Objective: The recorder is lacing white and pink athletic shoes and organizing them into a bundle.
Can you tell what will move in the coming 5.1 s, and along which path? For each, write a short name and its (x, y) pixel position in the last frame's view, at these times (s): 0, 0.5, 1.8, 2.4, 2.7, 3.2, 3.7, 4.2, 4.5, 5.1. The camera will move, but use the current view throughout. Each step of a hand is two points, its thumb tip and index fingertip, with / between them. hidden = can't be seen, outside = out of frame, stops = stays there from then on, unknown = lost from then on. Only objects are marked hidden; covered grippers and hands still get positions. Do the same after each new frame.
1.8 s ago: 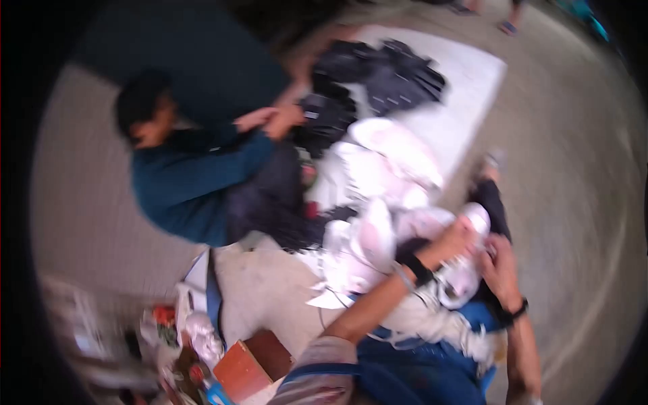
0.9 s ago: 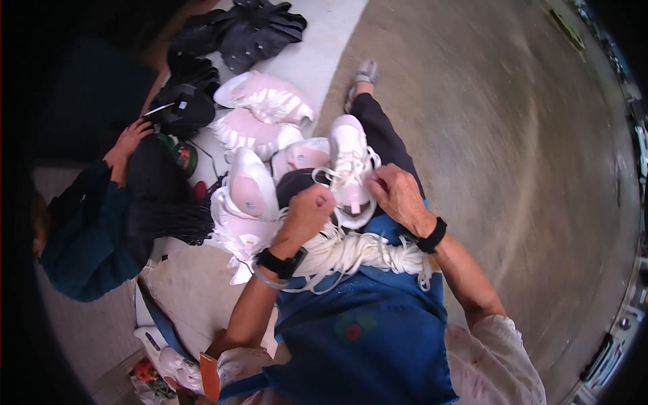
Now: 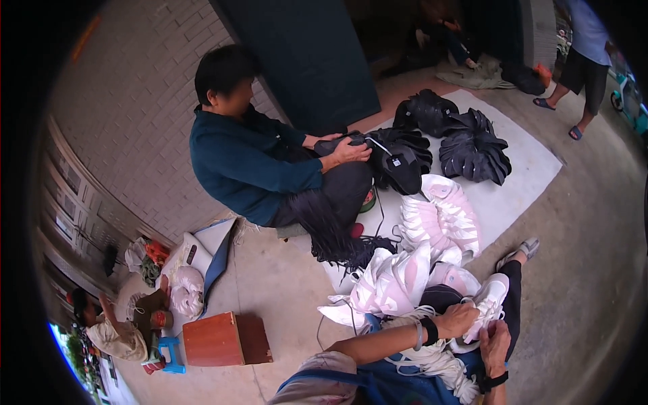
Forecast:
white and pink shoe upper: (486, 309) (486, 307) (487, 315) (481, 312) (457, 283) (403, 270) (416, 281) (421, 265) stops
bundle of laced white and pink shoe uppers: (397, 281) (397, 281) (397, 281) (397, 281) (397, 281) (397, 281) (397, 281) (397, 281) (436, 275) (423, 280)
left hand: (472, 322)/(469, 319) (484, 303)/(481, 303) (466, 352)/(456, 346) (464, 324)/(466, 325) (453, 260)/(459, 262) (381, 245)/(379, 253) (400, 277)/(415, 271) (406, 292)/(421, 283) (408, 296)/(428, 288) (391, 284)/(388, 274)
right hand: (485, 332)/(492, 331) (487, 328)/(493, 330) (508, 320)/(502, 316) (497, 317)/(493, 303) (453, 335)/(463, 320) (456, 339)/(463, 325) (439, 309)/(449, 292) (428, 310)/(435, 303) (445, 322)/(446, 318) (443, 323)/(446, 317)

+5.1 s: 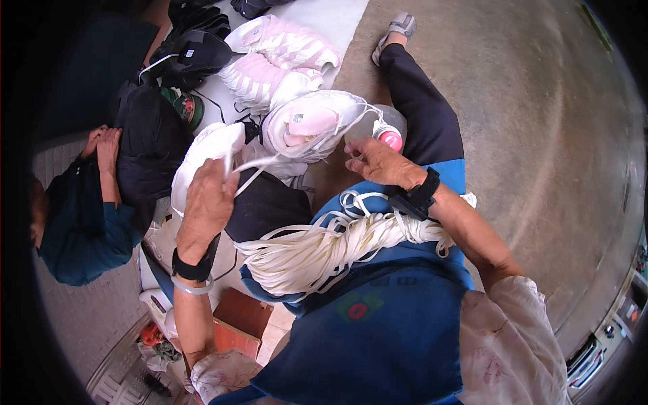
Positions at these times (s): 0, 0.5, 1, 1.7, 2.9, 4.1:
white and pink shoe upper: (211, 157) (211, 157) (192, 178) hidden hidden hidden
bundle of laced white and pink shoe uppers: (278, 137) (257, 173) (234, 162) (190, 105) (185, 188) (206, 165)
left hand: (238, 179)/(226, 171) (218, 234)/(202, 242) (212, 199)/(213, 204) (120, 106)/(127, 123) (253, 153)/(261, 146) (268, 155)/(238, 141)
right hand: (348, 162)/(348, 152) (347, 161)/(342, 145) (343, 148)/(334, 115) (346, 127)/(351, 94) (291, 149)/(280, 136) (280, 126)/(285, 114)

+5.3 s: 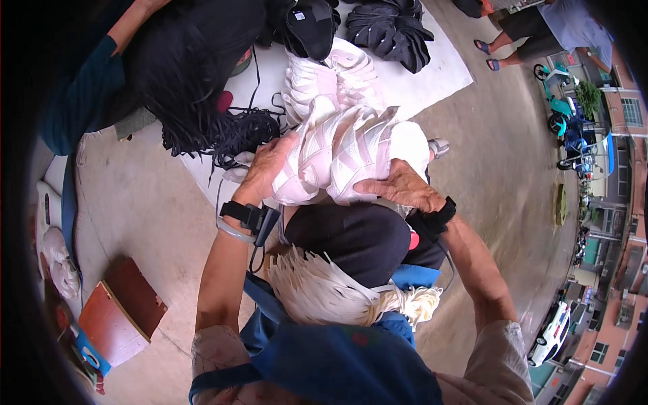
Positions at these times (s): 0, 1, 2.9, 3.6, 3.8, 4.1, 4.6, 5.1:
bundle of laced white and pink shoe uppers: (339, 157) (344, 166) (341, 175) (347, 150) (356, 144) (367, 140) (366, 147) (370, 148)
left hand: (292, 132)/(299, 139) (314, 149)/(314, 156) (246, 190)/(243, 183) (385, 169)/(391, 158) (374, 171)/(380, 157) (355, 174)/(361, 164) (387, 177)/(383, 172) (386, 170)/(383, 172)
right hand: (360, 190)/(373, 186) (358, 187)/(383, 197) (369, 193)/(372, 192) (406, 161)/(398, 160) (421, 165)/(414, 162) (405, 165)/(393, 163) (406, 169)/(400, 157) (418, 167)/(410, 151)

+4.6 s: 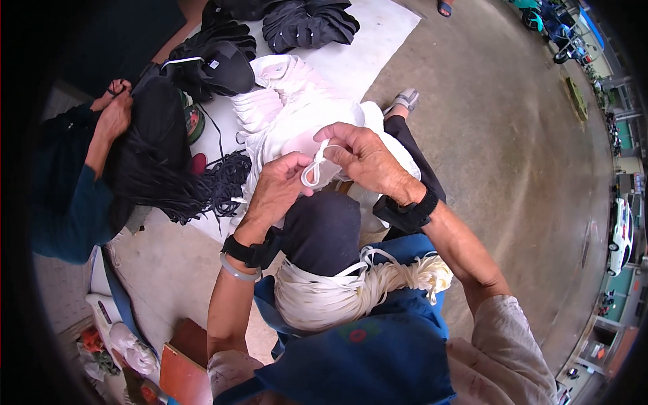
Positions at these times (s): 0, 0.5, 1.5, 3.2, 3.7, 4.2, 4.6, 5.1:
bundle of laced white and pink shoe uppers: (319, 142) (324, 142) (327, 139) (339, 104) outside stops
black shoelace: hidden hidden hidden (267, 140) (267, 140) (267, 140) (282, 85) (273, 81)
left hand: (317, 168)/(318, 163) (311, 163)/(319, 164) (309, 156)/(315, 163) (251, 227)/(250, 223) (267, 218)/(265, 217) (270, 149)/(257, 136) (279, 118)/(277, 118) (193, 233)/(195, 228)
right hand: (331, 152)/(322, 143) (334, 145)/(321, 135) (332, 163)/(325, 152) (454, 23)/(447, 18) (485, 43)/(481, 39) (426, 209)/(433, 187) stops

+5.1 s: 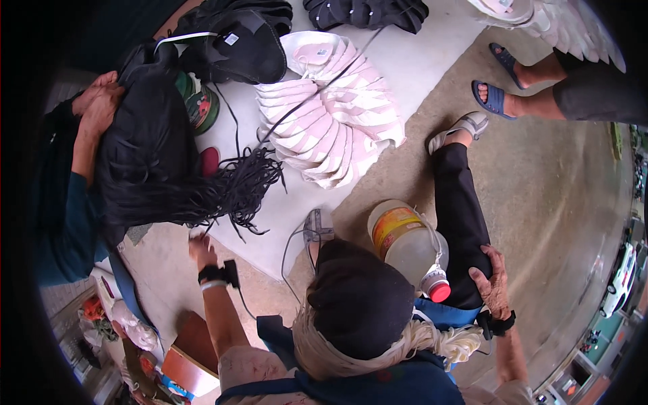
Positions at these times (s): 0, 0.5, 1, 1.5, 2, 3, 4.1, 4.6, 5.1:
bundle of unlaced white and pink shoe uppers: (329, 109) (329, 109) (329, 109) (329, 109) (329, 109) (326, 109) (302, 169) (311, 171) (316, 167)
black shoelace: (309, 98) (309, 98) (309, 98) (339, 72) (251, 166) hidden hidden hidden hidden
left hand: (200, 234)/(202, 228) (215, 204)/(209, 201) (314, 107)/(309, 106) (323, 101)/(312, 92) (193, 160)/(197, 159) (307, 117)/(302, 105) (333, 213)/(322, 187) (344, 226)/(334, 200) (350, 200)/(344, 187)
right hand: (473, 273)/(485, 249) (472, 270)/(484, 247) (468, 272)/(482, 251) (465, 271)/(479, 250) (468, 271)/(482, 251) (467, 271)/(480, 251) (379, 191)/(380, 174) (342, 191)/(338, 194) (354, 191)/(349, 194)

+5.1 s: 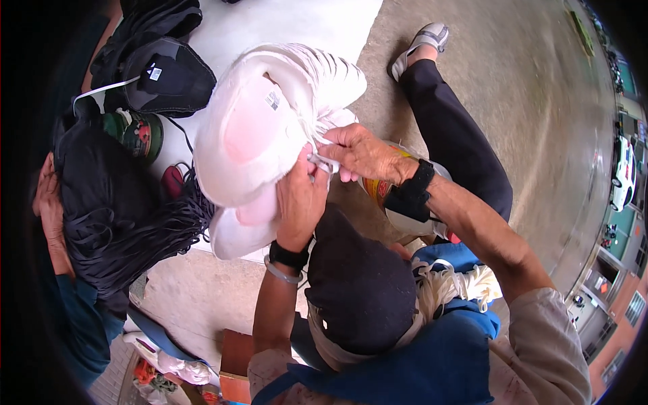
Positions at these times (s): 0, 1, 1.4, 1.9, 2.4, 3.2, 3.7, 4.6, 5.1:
bundle of unlaced white and pink shoe uppers: (273, 142) (260, 136) (267, 139) (296, 152) (280, 146) (273, 122) (269, 105) (271, 121) (265, 124)
left hand: (322, 164)/(311, 152) (304, 146)/(299, 144) (302, 149)/(302, 156) (327, 198)/(324, 189) (317, 185)/(318, 176) (270, 170)/(266, 155) (244, 147)/(264, 145) (314, 181)/(306, 157) (287, 140)/(288, 135)
right hand: (321, 153)/(317, 158) (382, 218)/(402, 269) (358, 189)/(368, 226) (341, 181)/(325, 172) (328, 173)/(320, 165) (322, 126)/(328, 126) (330, 93)/(321, 112) (271, 233)/(261, 224) (320, 143)/(303, 124)

